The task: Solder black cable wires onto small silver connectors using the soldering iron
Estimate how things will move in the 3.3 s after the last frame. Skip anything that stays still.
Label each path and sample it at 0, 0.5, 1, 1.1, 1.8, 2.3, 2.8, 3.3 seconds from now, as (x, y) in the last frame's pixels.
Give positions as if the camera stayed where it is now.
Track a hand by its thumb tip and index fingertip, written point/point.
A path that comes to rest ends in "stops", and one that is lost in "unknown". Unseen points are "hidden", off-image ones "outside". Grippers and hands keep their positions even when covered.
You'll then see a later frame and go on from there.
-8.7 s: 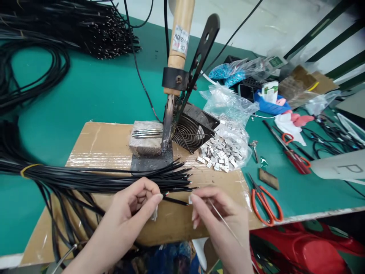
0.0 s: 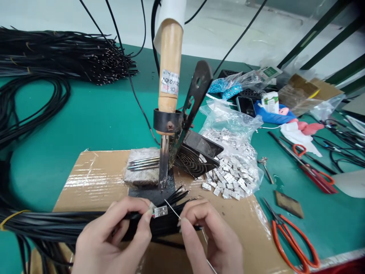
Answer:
thin silver solder wire: (188, 230) (183, 227) (185, 222) stops
small silver USB connector: (161, 212) (164, 197) (166, 191) (166, 190) (166, 191) stops
black cable: (135, 215) (137, 202) (139, 197) (138, 197) (138, 197) stops
left hand: (145, 214)/(147, 216) (150, 199)/(156, 204) (151, 195)/(155, 201) (150, 195)/(155, 201) (148, 194)/(153, 199) (149, 196)/(152, 200) (155, 190)/(153, 194) (151, 196)/(152, 200)
right hand: (186, 216)/(184, 231) (176, 217)/(181, 236) (177, 211)/(184, 232) (179, 210)/(183, 231) (180, 212)/(184, 232) (179, 211)/(182, 231) stops

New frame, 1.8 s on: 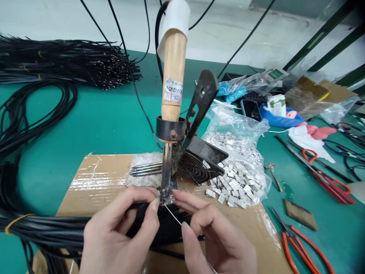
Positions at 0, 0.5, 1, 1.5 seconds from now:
left hand: (150, 202)/(155, 207) (152, 203)/(154, 207) (157, 197)/(155, 202) (153, 203)/(154, 207)

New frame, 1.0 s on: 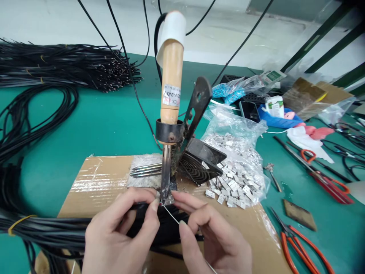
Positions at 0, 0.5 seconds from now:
left hand: (157, 198)/(155, 202) (153, 204)/(154, 208)

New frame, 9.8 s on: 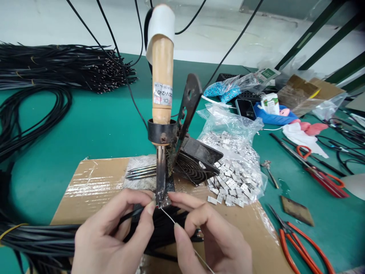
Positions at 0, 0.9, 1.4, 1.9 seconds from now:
left hand: (149, 205)/(152, 211) (150, 208)/(154, 212) (147, 209)/(152, 215) (161, 199)/(151, 204)
right hand: (179, 222)/(184, 245) (177, 222)/(182, 242) (176, 220)/(180, 241) (175, 219)/(178, 238)

